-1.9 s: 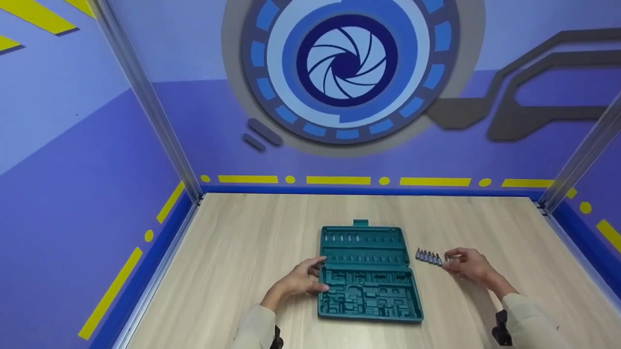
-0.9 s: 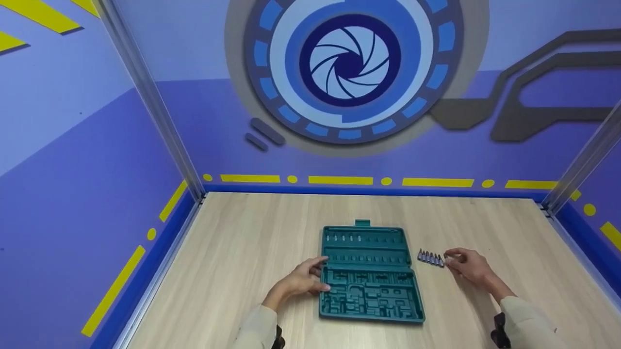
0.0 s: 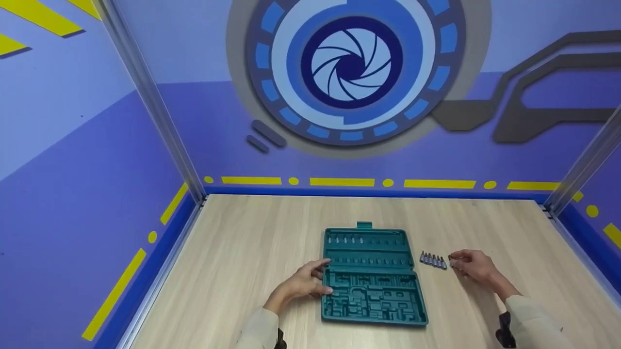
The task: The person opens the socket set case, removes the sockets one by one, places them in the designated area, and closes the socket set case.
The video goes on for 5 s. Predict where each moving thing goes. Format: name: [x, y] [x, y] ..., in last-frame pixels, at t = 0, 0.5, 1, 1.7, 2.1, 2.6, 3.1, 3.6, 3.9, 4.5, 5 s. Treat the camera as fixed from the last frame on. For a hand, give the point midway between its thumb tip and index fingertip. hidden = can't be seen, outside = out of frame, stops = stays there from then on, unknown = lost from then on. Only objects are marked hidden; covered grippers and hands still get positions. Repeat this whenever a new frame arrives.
right hand: [455, 262] [451, 262] [443, 246] [372, 242] [366, 240] stops

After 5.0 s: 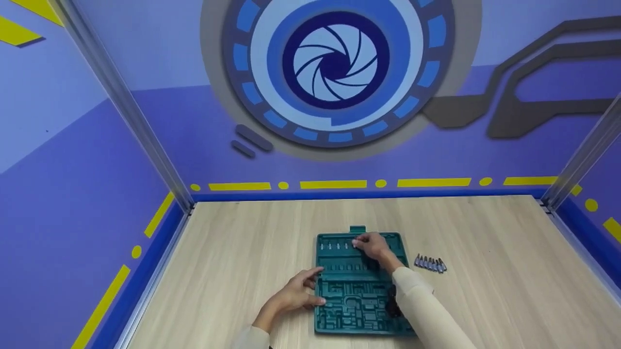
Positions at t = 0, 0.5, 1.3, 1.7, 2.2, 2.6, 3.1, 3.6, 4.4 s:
silver bit socket: [355, 243] [363, 240] [392, 250] [407, 250] [437, 248] [447, 254] [446, 261] stops
right hand: [359, 245] [366, 247] [393, 253] [409, 252] [441, 250] [451, 257] [453, 265] [449, 260] [451, 267]

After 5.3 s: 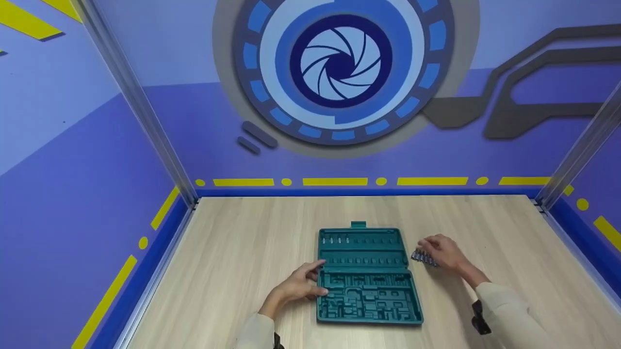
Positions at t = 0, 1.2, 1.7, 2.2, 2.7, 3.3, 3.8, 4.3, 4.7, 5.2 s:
silver bit socket: [347, 240] [347, 240] [347, 240] [347, 240] [347, 240] [347, 239] [347, 240] [350, 231] [376, 233] [426, 239]
right hand: [424, 247] [414, 258] [412, 246] [367, 239] [349, 240] [350, 239] [350, 241] [354, 235] [378, 233] [427, 240]

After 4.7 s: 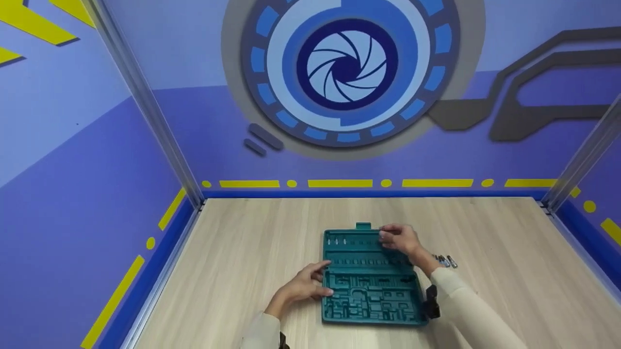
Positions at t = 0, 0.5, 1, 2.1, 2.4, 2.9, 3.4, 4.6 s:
silver bit socket: [381, 235] [432, 240] [462, 250] [459, 262] stops
right hand: [384, 235] [433, 241] [464, 255] [463, 265] [466, 265] [470, 262] [438, 245] [350, 241]

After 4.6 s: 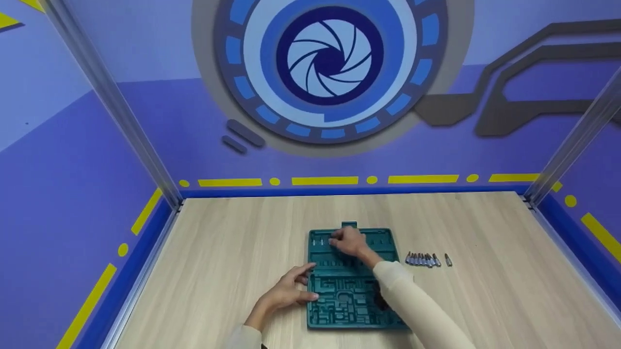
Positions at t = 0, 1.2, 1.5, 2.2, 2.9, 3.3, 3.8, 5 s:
silver bit socket: [331, 241] [332, 236] [343, 241] [379, 243] [425, 247] [447, 246] [456, 259] [452, 263]
right hand: [335, 241] [336, 238] [346, 239] [382, 242] [426, 247] [447, 247] [459, 260] [458, 264]

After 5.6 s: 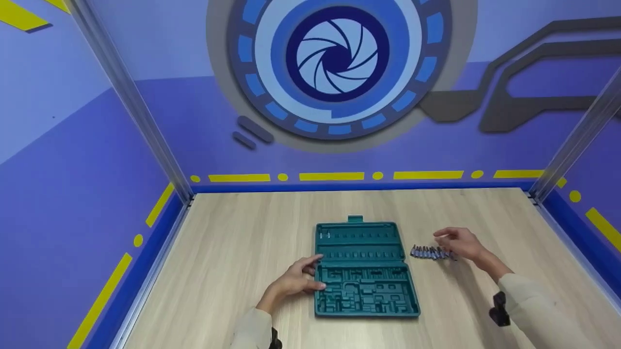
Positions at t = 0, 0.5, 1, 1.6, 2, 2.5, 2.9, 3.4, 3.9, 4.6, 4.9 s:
silver bit socket: [329, 236] [329, 236] [329, 236] [329, 236] [329, 233] [328, 234] [337, 226] [394, 229] [452, 236] [480, 249] [477, 254]
right hand: [437, 241] [374, 231] [333, 236] [332, 234] [333, 235] [332, 235] [339, 230] [396, 226] [450, 239] [477, 251] [477, 257]

